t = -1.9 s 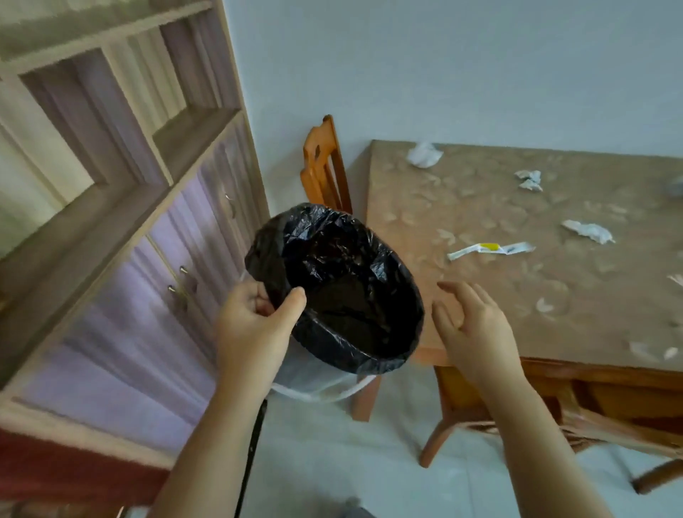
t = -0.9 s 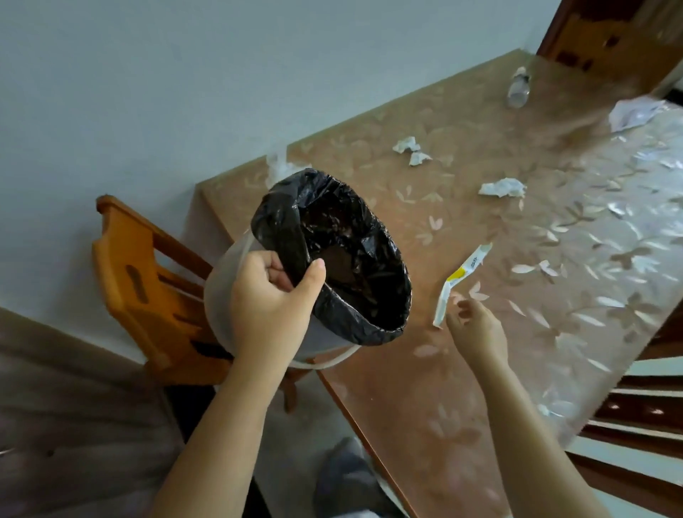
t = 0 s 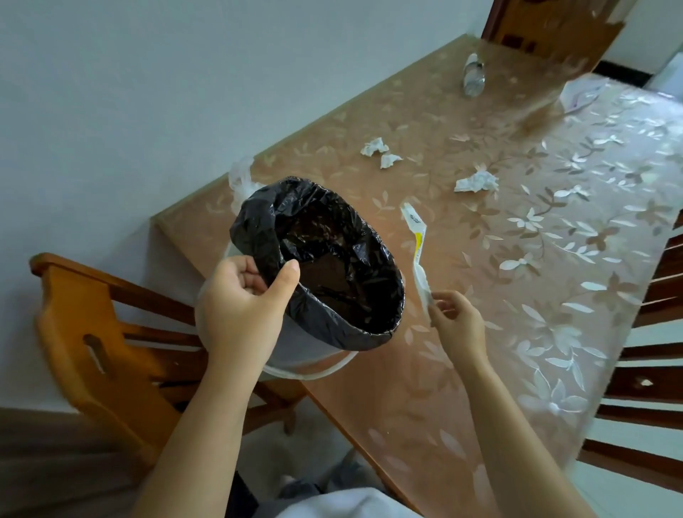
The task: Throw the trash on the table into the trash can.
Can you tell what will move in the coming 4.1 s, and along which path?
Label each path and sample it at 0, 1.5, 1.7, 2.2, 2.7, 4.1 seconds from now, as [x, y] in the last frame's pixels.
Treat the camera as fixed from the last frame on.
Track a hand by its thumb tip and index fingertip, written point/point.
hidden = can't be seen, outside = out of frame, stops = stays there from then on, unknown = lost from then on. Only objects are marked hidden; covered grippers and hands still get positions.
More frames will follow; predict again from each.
trash can with black liner: [312, 273] [86, 243] [81, 220] [93, 182] [111, 184] [120, 229]
long white and yellow wrapper: [417, 248] [181, 277] [169, 255] [161, 212] [168, 212] [195, 265]
crumpled clear plastic bag: [242, 179] [242, 179] [242, 179] [242, 179] [249, 197] [185, 195]
left hand: [295, 258]/[270, 267] [49, 226]/[48, 243] [40, 203]/[38, 226] [62, 169]/[56, 188] [85, 177]/[76, 193] [90, 215]/[89, 228]
right hand: [429, 302]/[426, 298] [249, 230]/[237, 227] [253, 207]/[247, 203] [247, 193]/[254, 179] [248, 207]/[253, 195] [196, 188]/[184, 183]

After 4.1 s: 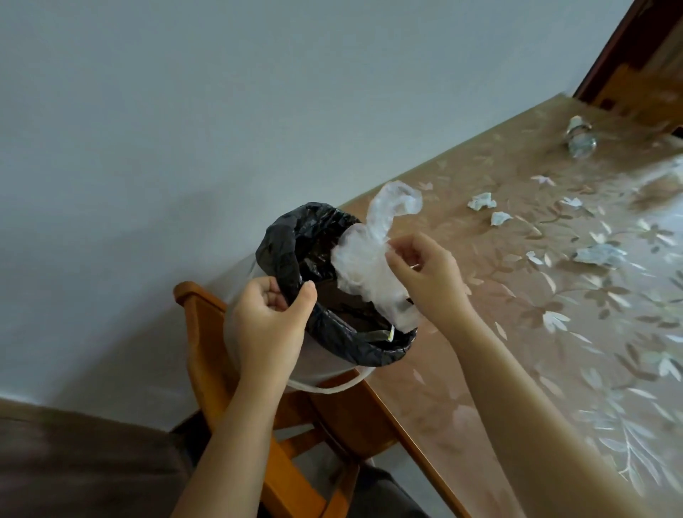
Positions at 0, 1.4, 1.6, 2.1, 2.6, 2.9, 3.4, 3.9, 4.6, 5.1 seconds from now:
trash can with black liner: [329, 293] outside outside outside outside outside outside outside outside outside
long white and yellow wrapper: [379, 334] outside outside outside outside outside outside outside outside outside
crumpled clear plastic bag: [374, 256] hidden hidden hidden outside outside outside outside outside outside
long crumpled white tissue: [600, 254] [600, 254] [600, 254] [600, 254] [600, 254] [600, 254] [600, 254] [600, 254] [613, 272] outside
left hand: [310, 278]/[293, 285] outside outside outside outside outside outside outside outside outside
right hand: [388, 252]/[383, 247] outside outside outside outside outside outside [658, 259]/[639, 250] [639, 269]/[631, 271] outside

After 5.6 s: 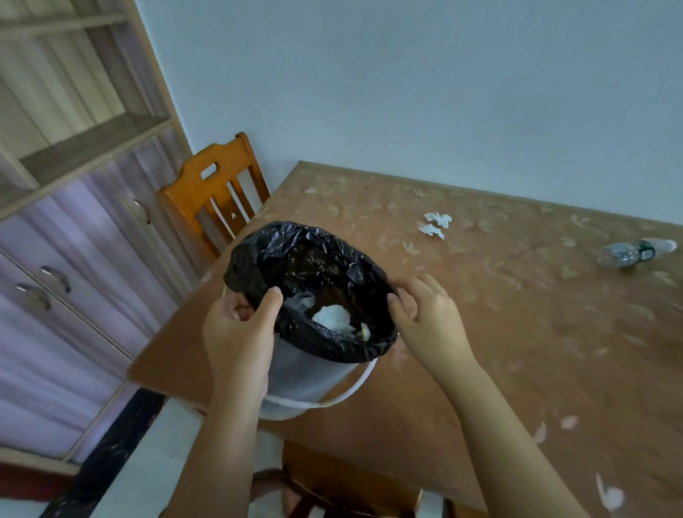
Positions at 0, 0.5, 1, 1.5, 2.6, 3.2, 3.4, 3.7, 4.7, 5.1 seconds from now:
trash can with black liner: [309, 310] [65, 312] [150, 243] [225, 182] [358, 151] [352, 150] [344, 148] [332, 155] [358, 142] [370, 145]
long white and yellow wrapper: [365, 332] [114, 342] [179, 272] [238, 207] [369, 171] [362, 170] [355, 168] [344, 177] [367, 163] [378, 165]
crumpled clear plastic bag: [302, 304] [53, 305] [144, 236] [224, 177] hidden hidden hidden hidden [357, 141] [369, 144]
long crumpled white tissue: [333, 319] [95, 326] [167, 259] [233, 197] hidden [357, 162] [349, 160] [338, 168] [362, 155] [373, 158]
small crumpled white tissue: [431, 231] [431, 231] [431, 231] [431, 231] [431, 231] [417, 233] [413, 211] [381, 166] [357, 147] [369, 151]
left hand: [274, 288]/[263, 309] [33, 297]/[10, 327] [131, 229]/[110, 249] [219, 166]/[210, 177] [359, 139]/[350, 147] [353, 137]/[343, 147] [346, 137]/[340, 140] [331, 142]/[320, 151] [356, 127]/[348, 133] [365, 132]/[359, 136]
right hand: [390, 293]/[387, 280] [235, 340]/[252, 321] [266, 296]/[281, 283] [308, 257]/[323, 252] [434, 230]/[441, 229] [421, 242]/[418, 243] [416, 221]/[413, 220] [386, 179]/[383, 177] [430, 218]/[435, 218] [436, 218]/[444, 216]

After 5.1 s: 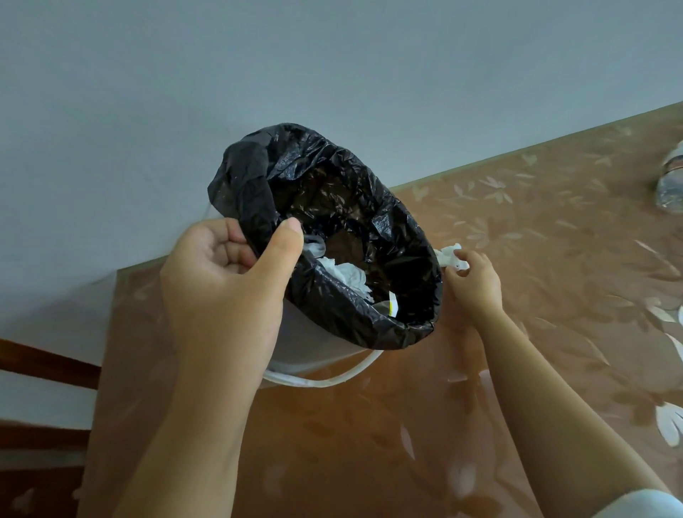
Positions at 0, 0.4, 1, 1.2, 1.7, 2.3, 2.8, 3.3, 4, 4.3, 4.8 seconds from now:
trash can with black liner: [320, 250] [320, 257] [300, 308] [287, 375] outside hidden hidden hidden hidden hidden hidden
long white and yellow wrapper: [392, 305] [391, 313] [397, 384] [414, 471] outside hidden hidden hidden hidden hidden hidden
crumpled clear plastic bag: [314, 247] [312, 254] [290, 308] [272, 372] outside hidden hidden hidden hidden hidden hidden
long crumpled white tissue: [350, 279] [348, 286] [340, 346] [340, 423] outside hidden hidden hidden hidden hidden hidden
small crumpled white tissue: [330, 268] [327, 275] [310, 334] [298, 410] outside hidden hidden hidden hidden hidden hidden
twisted crumpled white tissue: [451, 257] [449, 259] [461, 301] [489, 313] outside hidden hidden hidden hidden hidden hidden
left hand: [286, 218]/[261, 232] [282, 227]/[257, 241] [250, 275]/[225, 290] [217, 342]/[192, 345] unknown
right hand: [450, 267]/[454, 253] [447, 273]/[445, 270] [471, 312]/[469, 317] [504, 335]/[499, 341] outside unknown

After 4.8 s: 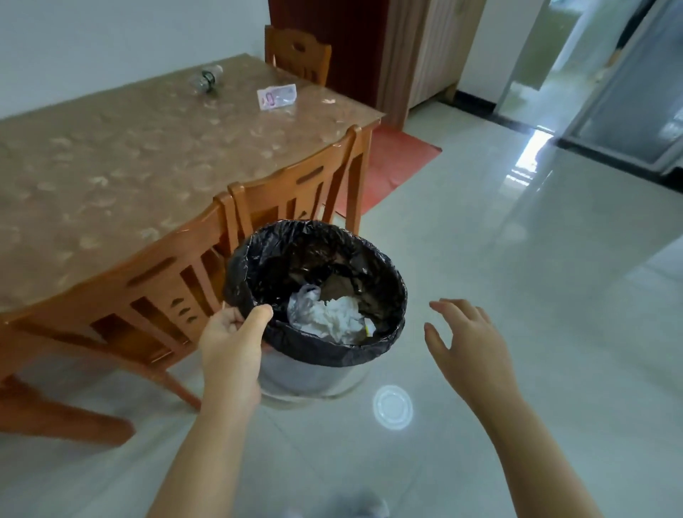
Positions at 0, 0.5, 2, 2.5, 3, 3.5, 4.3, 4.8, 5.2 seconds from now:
trash can with black liner: [316, 307] [420, 185] [309, 29] [284, 31] [288, 30] [293, 31] [302, 34] [307, 33] [312, 34]
long white and yellow wrapper: [368, 328] [453, 205] [332, 34] [300, 35] [298, 33] [302, 33] [312, 37] [319, 36] [324, 36]
crumpled clear plastic bag: [303, 304] [412, 182] [309, 29] [283, 32] [288, 30] [295, 31] [301, 34] hidden hidden
long crumpled white tissue: [343, 318] [436, 196] [324, 32] [292, 34] [293, 32] [298, 33] [307, 36] [313, 35] [321, 38]
twisted crumpled white tissue: [328, 318] [426, 194] [319, 33] [291, 35] [293, 33] [299, 34] [307, 37] hidden hidden
clear and pink plastic package: [276, 97] [276, 97] [276, 97] [276, 97] [276, 97] [275, 97] [268, 45] [285, 55] [302, 55]
left hand: [268, 305]/[261, 310] [390, 171]/[381, 184] [298, 24]/[292, 37] [278, 31]/[285, 35] [286, 27]/[295, 30] [294, 27]/[302, 34] [300, 31]/[307, 39] [304, 31]/[311, 39] [308, 36]/[318, 37]
right hand: [430, 324]/[432, 302] [489, 213]/[493, 203] [363, 51]/[358, 49] [313, 64]/[308, 64] [295, 81]/[290, 81] [291, 84]/[287, 85] [289, 35]/[291, 32] [294, 28]/[295, 27] [303, 33]/[296, 33]

